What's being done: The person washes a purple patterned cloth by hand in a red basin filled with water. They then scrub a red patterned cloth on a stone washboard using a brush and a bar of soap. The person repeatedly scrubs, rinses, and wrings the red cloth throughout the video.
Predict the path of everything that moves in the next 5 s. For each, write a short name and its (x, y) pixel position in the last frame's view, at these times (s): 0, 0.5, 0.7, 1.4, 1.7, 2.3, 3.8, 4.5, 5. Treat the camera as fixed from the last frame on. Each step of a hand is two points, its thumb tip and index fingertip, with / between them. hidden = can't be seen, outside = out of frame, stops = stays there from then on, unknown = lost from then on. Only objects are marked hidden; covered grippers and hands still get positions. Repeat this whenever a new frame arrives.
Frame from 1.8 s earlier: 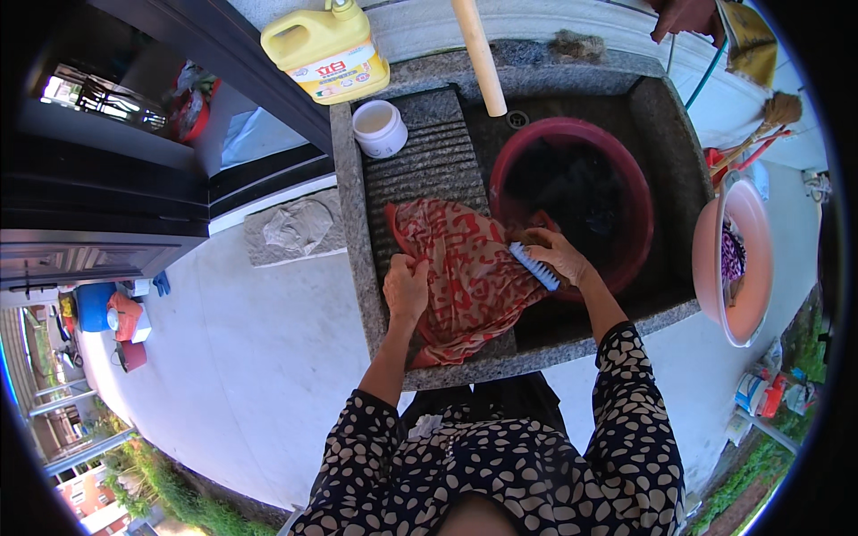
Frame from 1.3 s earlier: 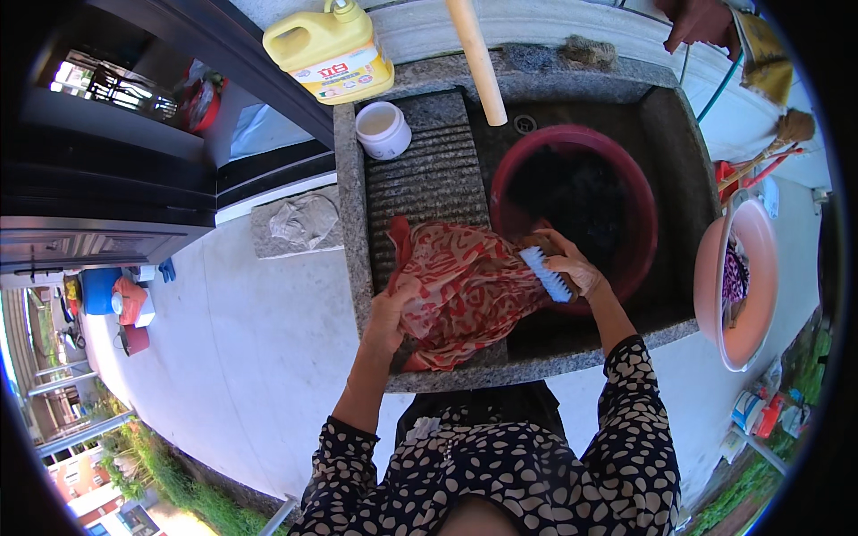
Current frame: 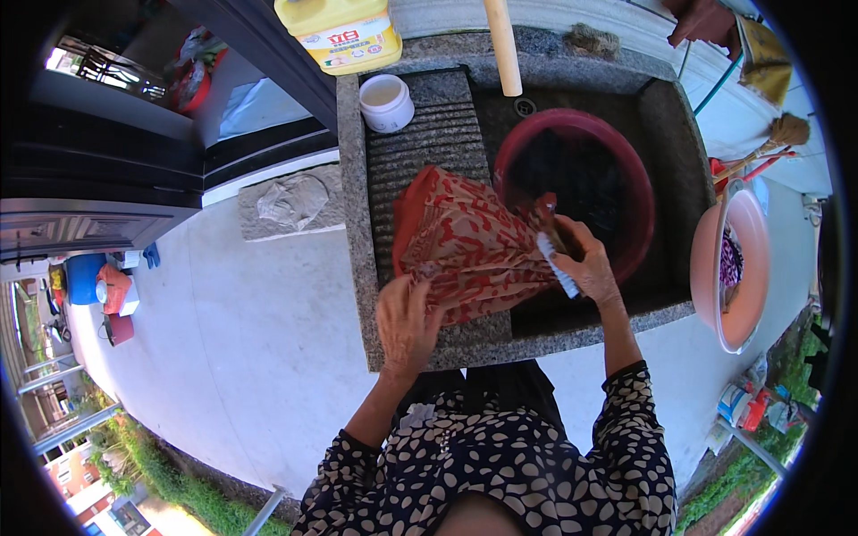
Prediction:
red patterned cloth: (466, 251) (459, 247) (456, 244) (472, 253) (468, 253) (460, 249) (471, 192) (468, 193) (459, 186)
wooden scrub brush: (562, 260) (475, 171) (501, 213) (552, 275) (574, 287) (574, 269) (581, 231) (578, 231) (460, 210)
left hand: (435, 312)/(423, 279) (478, 351)/(472, 306) (475, 339)/(467, 305) (448, 226)/(452, 202) (429, 204)/(427, 194) (402, 185)/(404, 180) (403, 144)/(389, 160) (439, 248)/(436, 237) (467, 264)/(460, 231)
right hand: (552, 256)/(556, 219) (461, 184)/(464, 155) (487, 226)/(488, 195) (540, 280)/(531, 240) (566, 298)/(558, 264) (562, 277)/(560, 240) (550, 109)/(543, 115) (578, 251)/(574, 214) (463, 240)/(446, 211)

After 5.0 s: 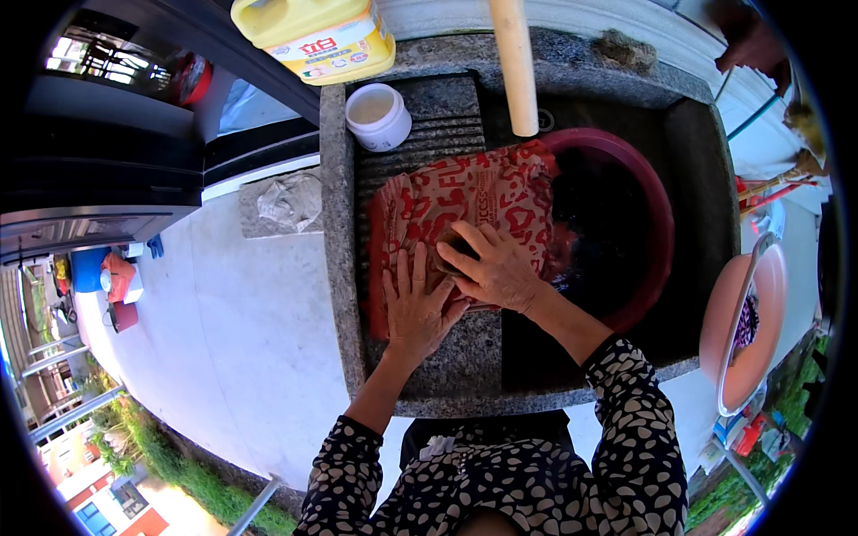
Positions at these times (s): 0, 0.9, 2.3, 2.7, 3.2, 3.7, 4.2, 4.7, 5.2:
red patterned cloth: (463, 214) (461, 229) (461, 236) (457, 230) (465, 216) (470, 219) (472, 219) (466, 225) (484, 250)
wooden scrub brush: (459, 252) (475, 152) (461, 131) stops
left hand: (465, 302)/(459, 266) (475, 308)/(472, 271) (474, 315)/(466, 270) (472, 315)/(462, 271) (468, 314)/(457, 269) (443, 286)/(434, 267) (423, 280)/(418, 271) (407, 242)/(391, 234) (435, 320)/(417, 288)
right hand: (461, 278)/(444, 247) (462, 156)/(464, 132) (456, 191)/(457, 190) (456, 237)/(455, 205) (439, 278)/(437, 232) (476, 291)/(470, 251) (474, 289)/(469, 259) (497, 260)/(483, 245) (452, 324)/(444, 287)

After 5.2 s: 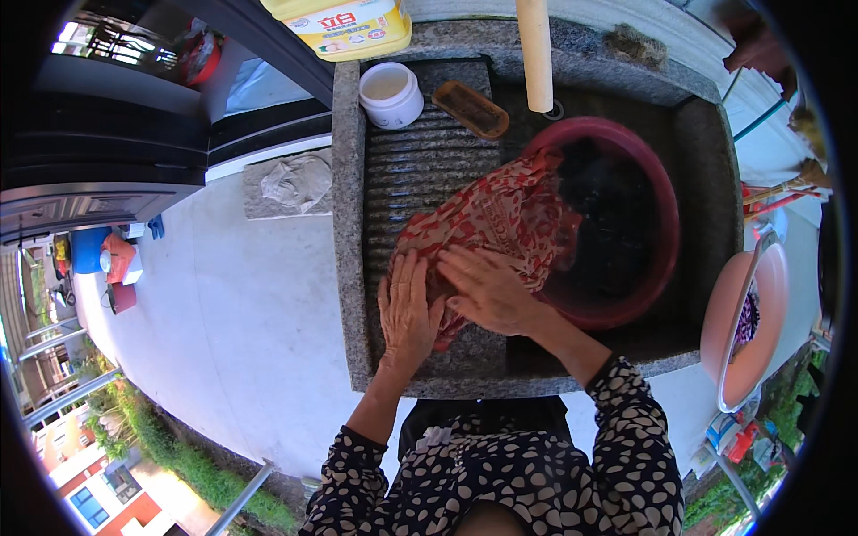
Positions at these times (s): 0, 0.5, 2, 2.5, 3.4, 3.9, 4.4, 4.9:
red patterned cloth: (489, 230) (482, 228) (484, 214) (485, 216) (489, 215) (479, 233) (467, 236) (475, 220)
wooden scrub brush: (471, 109) (471, 109) (419, 239) (434, 228) (442, 223) (439, 209) (464, 223) (451, 267)
left hand: (438, 300)/(421, 267) (458, 303)/(409, 248) (463, 313)/(449, 259) (468, 316)/(458, 267) (469, 318)/(466, 271) (468, 317)/(465, 273) (466, 320)/(465, 276) (469, 311)/(430, 244)
right hand: (455, 303)/(448, 266) (435, 284)/(433, 240) (429, 239)/(417, 201) (439, 240)/(429, 208) (440, 235)/(434, 205) (432, 228)/(423, 197) (464, 235)/(449, 203) (458, 269)/(443, 237)

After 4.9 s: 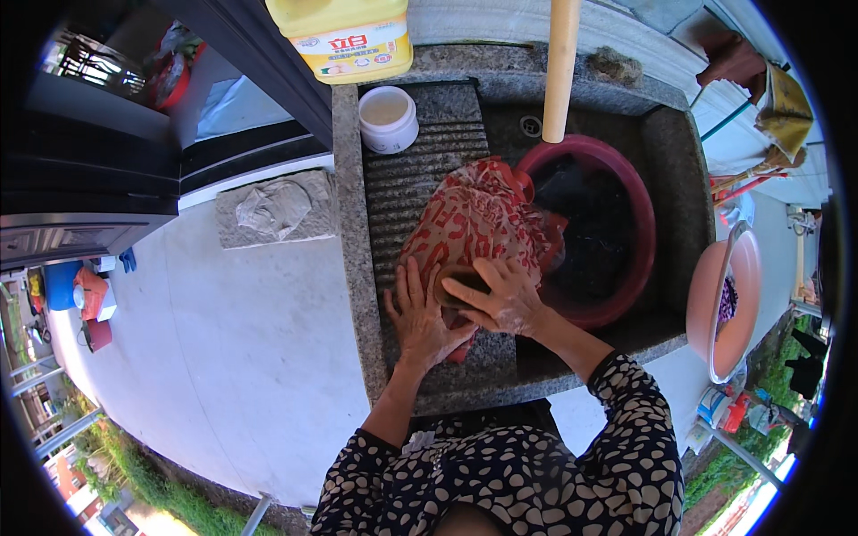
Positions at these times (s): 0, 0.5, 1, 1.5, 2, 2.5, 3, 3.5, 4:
wooden scrub brush: (464, 287) (472, 278) (475, 225) (474, 182) (475, 162) (466, 159) (471, 185) (477, 221) (459, 241)
left hand: (475, 326)/(434, 265) (462, 307)/(430, 265) (436, 292)/(432, 279) (434, 288)/(433, 286) (437, 291)/(434, 287) (440, 292)/(439, 287) (444, 292)/(441, 289) (444, 293)/(442, 289) (477, 314)/(469, 291)
right hand: (466, 287)/(452, 258) (470, 282)/(462, 251) (468, 255)/(464, 224) (470, 206)/(468, 178) (464, 192)/(465, 162) (456, 185)/(458, 156) (460, 207)/(461, 178) (467, 246)/(460, 211) (454, 259)/(442, 224)

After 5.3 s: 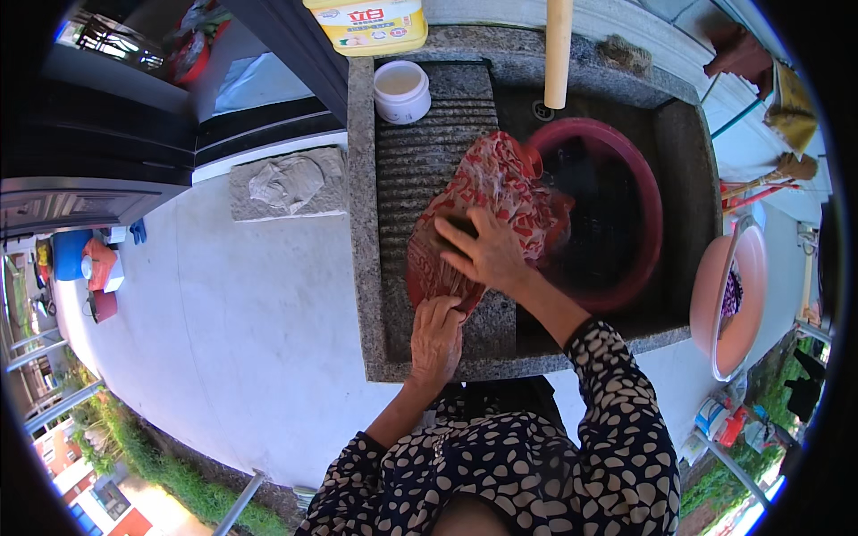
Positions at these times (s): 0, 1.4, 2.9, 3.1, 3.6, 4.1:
red patterned cloth: (485, 214) (487, 228) (471, 233) (470, 233) (484, 211) (470, 237)
wooden scrub brush: (460, 233) (475, 202) (475, 202) (475, 202) (462, 249) (464, 167)
left hand: (459, 322)/(460, 315) (463, 293)/(457, 283) (471, 277)/(472, 249) (474, 281)/(474, 253) (471, 321)/(469, 301) (469, 324)/(475, 305)
right hand: (446, 258)/(440, 225) (573, 194)/(561, 196) (537, 193)/(501, 204) (518, 181)/(497, 181) (451, 270)/(440, 236) (454, 194)/(452, 165)

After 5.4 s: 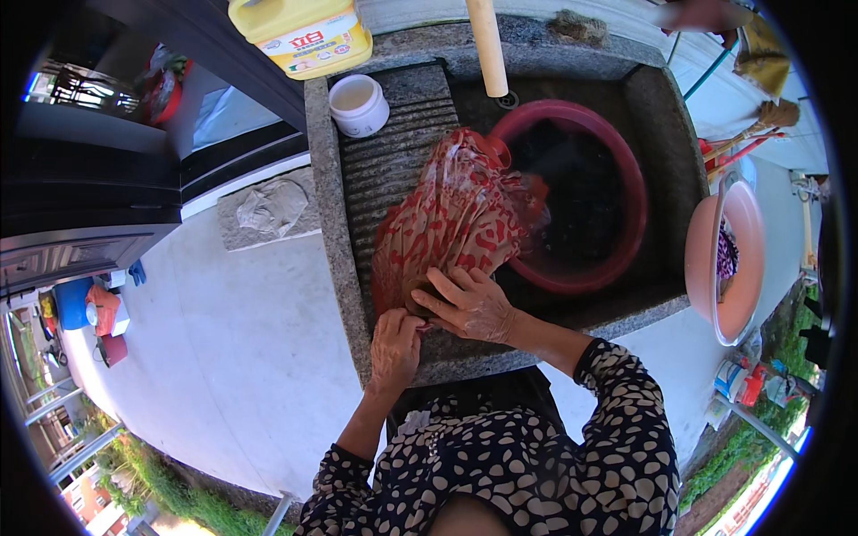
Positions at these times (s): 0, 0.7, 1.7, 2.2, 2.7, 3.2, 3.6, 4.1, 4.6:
red patterned cloth: (449, 230) (452, 258) (454, 251) (461, 255) (450, 262) (444, 266) (455, 248) stops
wooden scrub brush: (433, 297) (444, 206) (502, 169) (541, 190) (448, 169) (441, 193) (421, 256) (491, 165) (508, 201)
left hand: (417, 329)/(419, 322) (437, 346)/(420, 357) (394, 235)/(385, 233) (433, 256)/(418, 243) (418, 260)/(426, 259) (416, 262)/(427, 268) (411, 261)/(426, 263) (427, 243)/(410, 221) (438, 237)/(441, 227)
right hand: (436, 291)/(424, 262) (436, 233)/(429, 202) (518, 153)/(496, 144) (531, 186)/(542, 173) (437, 188)/(438, 157) (435, 213)/(432, 177) (427, 265)/(416, 230) (486, 148)/(485, 137) (505, 194)/(504, 172)

